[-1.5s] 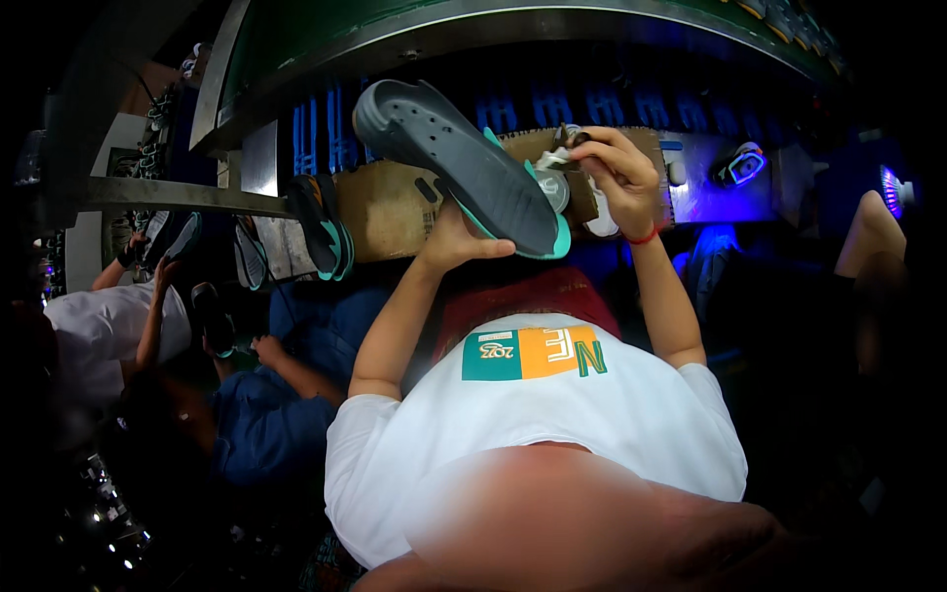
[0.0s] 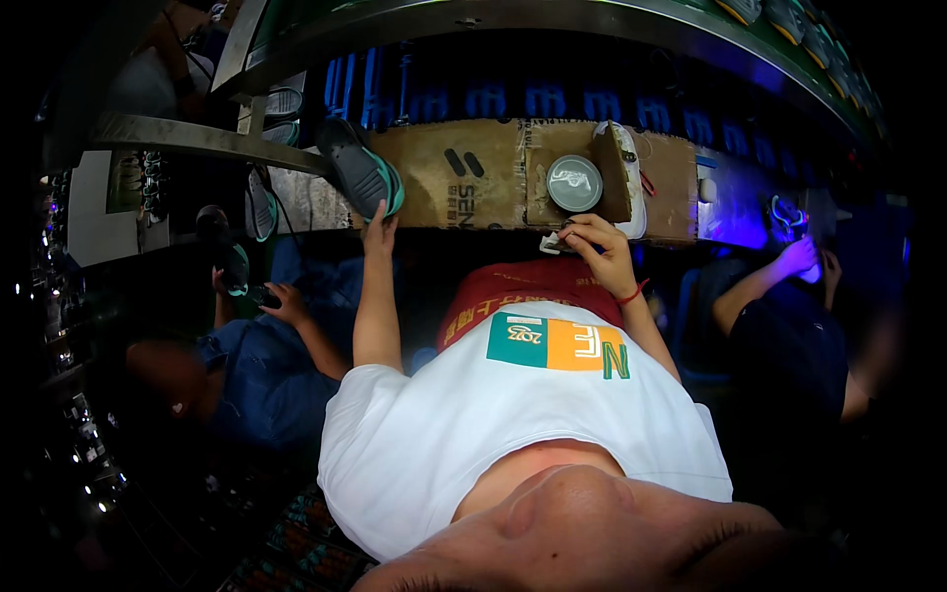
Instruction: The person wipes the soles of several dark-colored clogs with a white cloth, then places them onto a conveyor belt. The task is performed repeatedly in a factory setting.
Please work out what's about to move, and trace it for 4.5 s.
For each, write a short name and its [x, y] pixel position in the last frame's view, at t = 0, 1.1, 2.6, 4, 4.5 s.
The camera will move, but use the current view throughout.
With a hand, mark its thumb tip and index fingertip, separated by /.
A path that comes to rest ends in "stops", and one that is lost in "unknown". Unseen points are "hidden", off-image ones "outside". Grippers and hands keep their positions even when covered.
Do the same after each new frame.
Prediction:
small white wiping cloth with clip: [552, 243] [566, 185] [549, 205] [546, 143] [655, 176]
dark gray clog with teal heel: [357, 167] [493, 168] [454, 210] [501, 170] outside
left hand: [380, 203]/[374, 200] [475, 200]/[469, 197] [528, 237]/[504, 156] [530, 266]/[515, 174] [540, 13]/outside
right hand: [572, 239]/[565, 233] [567, 192]/[562, 186] [564, 206]/[557, 198] [569, 149]/[563, 139] [677, 182]/[670, 174]

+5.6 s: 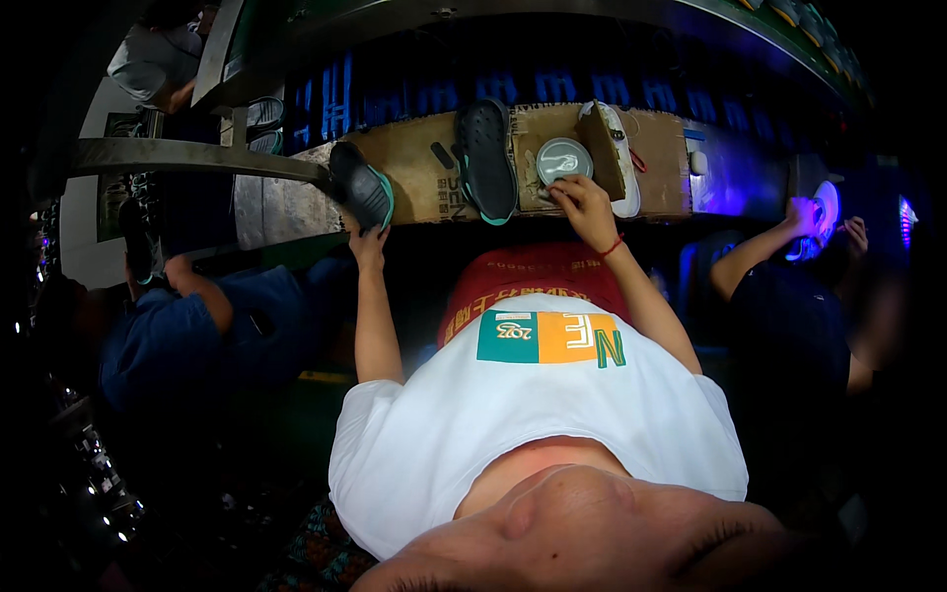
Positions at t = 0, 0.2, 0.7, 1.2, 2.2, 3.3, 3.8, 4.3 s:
small white wiping cloth with clip: [547, 192] [549, 169] [553, 165] [529, 183] [534, 165] [583, 136] [629, 180] [564, 208]
dark gray clog with teal heel: [361, 186] [397, 198] [412, 185] [439, 194] [462, 158] [478, 129] hidden hidden
left hand: [378, 221]/[366, 217] [394, 227]/[406, 213] [438, 216]/[436, 190] [513, 221]/[492, 170] [522, 246]/[482, 158] [528, 211]/[510, 132] outside [469, 201]/[450, 189]
right hand: [558, 194]/[555, 187] [555, 175]/[551, 168] [557, 168]/[553, 163] [549, 179]/[543, 171] [557, 162]/[549, 152] [609, 142]/[605, 133] [655, 180]/[649, 173] [584, 204]/[578, 198]

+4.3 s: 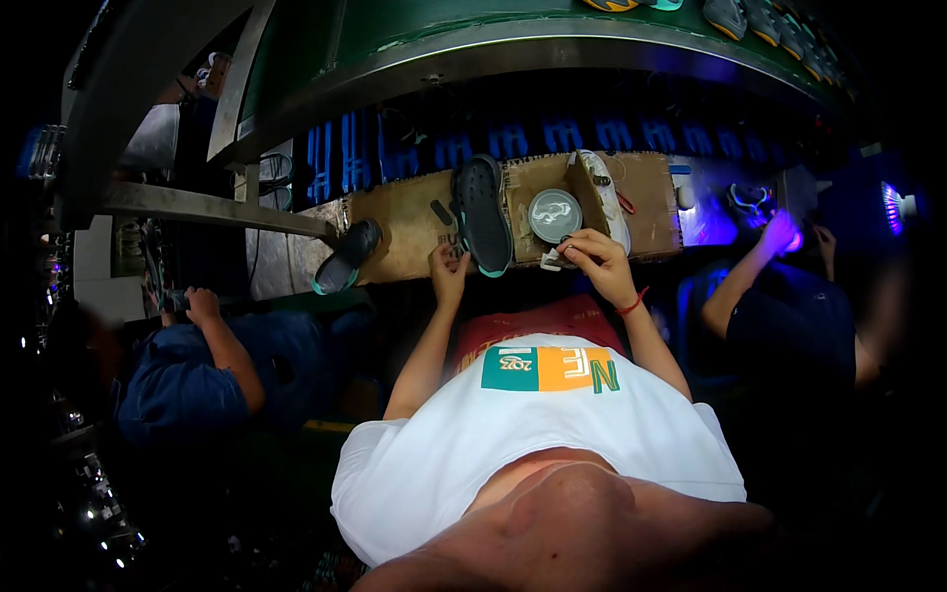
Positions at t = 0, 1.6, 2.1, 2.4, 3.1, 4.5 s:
small white wiping cloth with clip: [552, 259] [549, 218] [529, 248] [538, 227] [522, 259] [629, 241]
dark gray clog with teal heel: [482, 215] [443, 215] [445, 242] [445, 235] [458, 265] outside
left hand: [468, 254]/[449, 243] [486, 263]/[473, 222] [508, 276]/[500, 225] [509, 280]/[490, 216] [510, 261]/[472, 202] [484, 2]/outside
right hand: [570, 253]/[564, 248] [555, 222]/[552, 215] [545, 245]/[539, 238] [555, 222]/[549, 215] [541, 257]/[533, 253] [649, 241]/[642, 237]

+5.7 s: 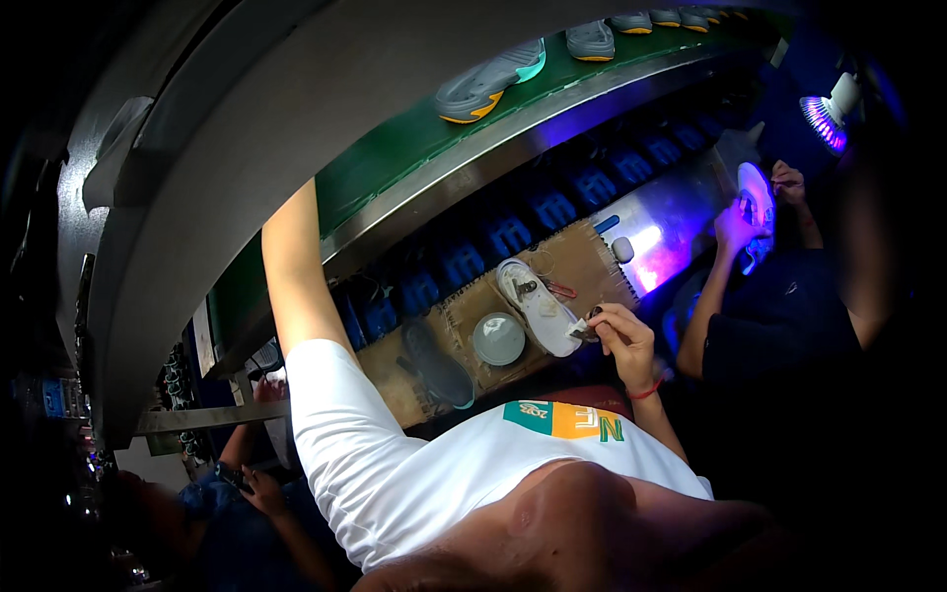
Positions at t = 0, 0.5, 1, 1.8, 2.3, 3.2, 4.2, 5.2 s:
small white wiping cloth with clip: [580, 329] [547, 351] [527, 378] [478, 418] [485, 424] [493, 414] [483, 431] [479, 410]
dark gray clog with teal heel: hidden hidden hidden [334, 429] [334, 428] [348, 385] [353, 376] [383, 378]
dark gray clog with teal heel: [317, 481] [317, 481] [317, 481] [317, 481] [316, 453] [331, 397] [343, 382] hidden
right hand: [599, 326]/[592, 322] [565, 345]/[557, 342] [545, 370]/[537, 368] [490, 407]/[483, 407] [494, 412]/[489, 411] [503, 405]/[498, 403] [492, 422]/[487, 418] [486, 400]/[482, 397]

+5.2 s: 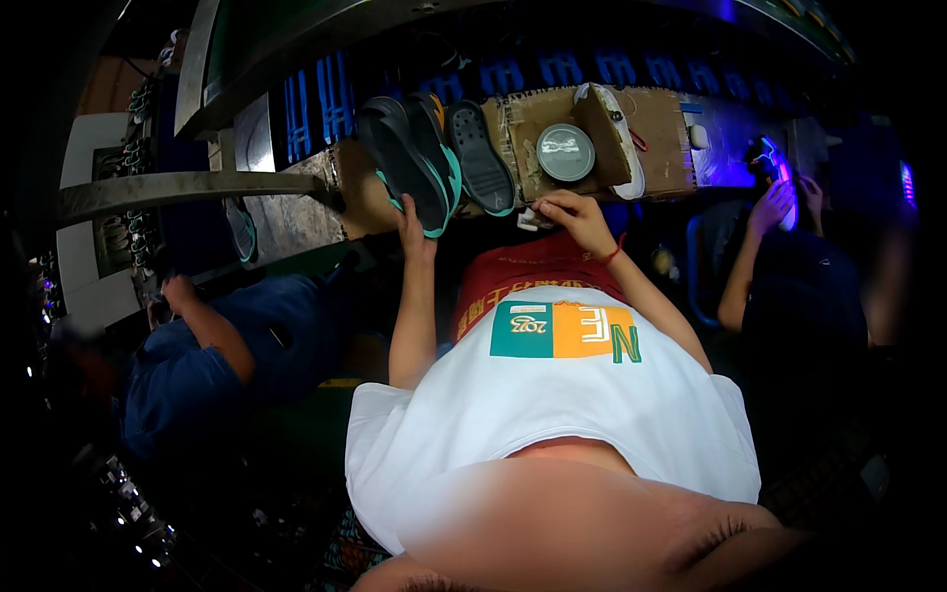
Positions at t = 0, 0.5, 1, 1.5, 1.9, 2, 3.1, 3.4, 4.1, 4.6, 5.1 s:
small white wiping cloth with clip: [528, 219] [445, 174] [535, 189] [549, 198] [537, 212] [535, 216] [556, 153] [561, 158] [538, 189] [540, 174] [529, 211]
dark gray clog with teal heel: [481, 157] [463, 161] [471, 162] [485, 163] [510, 165] stops
dark gray clog with teal heel: [404, 163] [358, 215] [446, 153] [483, 149] [434, 173] [434, 174] [435, 177] [442, 172] [443, 221] [435, 203] [453, 241]
dark gray clog with teal heel: [435, 155] [388, 193] [483, 144] hidden hidden hidden hidden [449, 151] stops
left hand: [402, 196]/[403, 187] [368, 246]/[371, 231] [441, 187]/[439, 181] [467, 181]/[464, 191] [427, 202]/[416, 209] [428, 203]/[414, 210] [400, 196]/[443, 171] [466, 208]/[458, 165] [525, 240]/[499, 166] [521, 240]/[462, 153] [521, 233]/[461, 162]
right hand: [542, 209]/[535, 206] [452, 162]/[447, 161] [557, 182]/[546, 180] [574, 191]/[563, 189] [556, 206]/[550, 202] [553, 210]/[548, 204] [557, 159]/[554, 154] [563, 160]/[560, 155] [554, 186]/[546, 177] [562, 168]/[553, 160] [553, 204]/[545, 198]

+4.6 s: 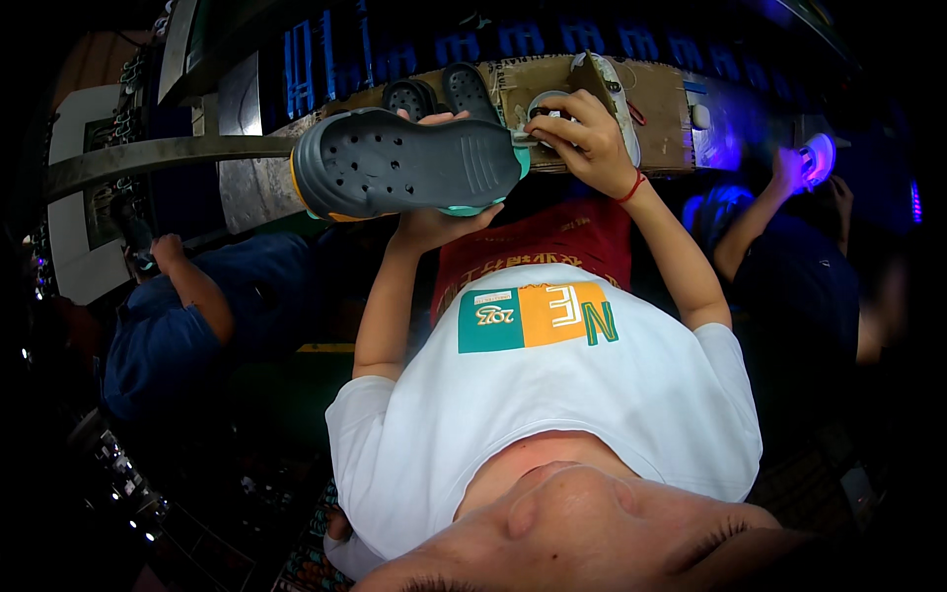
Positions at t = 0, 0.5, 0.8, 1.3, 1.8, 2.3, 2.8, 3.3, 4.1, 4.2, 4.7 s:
small white wiping cloth with clip: [522, 138] [507, 175] [502, 186] [573, 161] [665, 168] [548, 150] [544, 123] [551, 124] [526, 153] [529, 143] [516, 165]
dark gray clog with teal heel: [407, 164] [426, 203] [442, 204] [466, 147] hidden hidden hidden hidden hidden hidden hidden
dark gray clog with teal heel: [404, 99] [404, 99] [404, 99] [404, 99] [404, 99] [419, 137] [405, 139] [419, 126] [432, 163] [430, 157] [438, 188]
left hand: [499, 205]/[434, 112] [498, 197]/[436, 123] [503, 180]/[441, 128] [544, 153]/[489, 70] outside [420, 180]/[388, 160] [375, 162]/[408, 147] [460, 170]/[432, 127] [508, 196]/[491, 122] [510, 201]/[492, 125] [509, 195]/[474, 118]
right hand: [546, 132]/[537, 124] [533, 168]/[524, 161] [529, 182]/[521, 176] [606, 158]/[597, 154] [690, 171]/[684, 165] [566, 154]/[562, 146] [545, 127]/[541, 121] [554, 126]/[552, 121] [547, 147]/[539, 139] [550, 138]/[542, 129] [543, 153]/[535, 148]

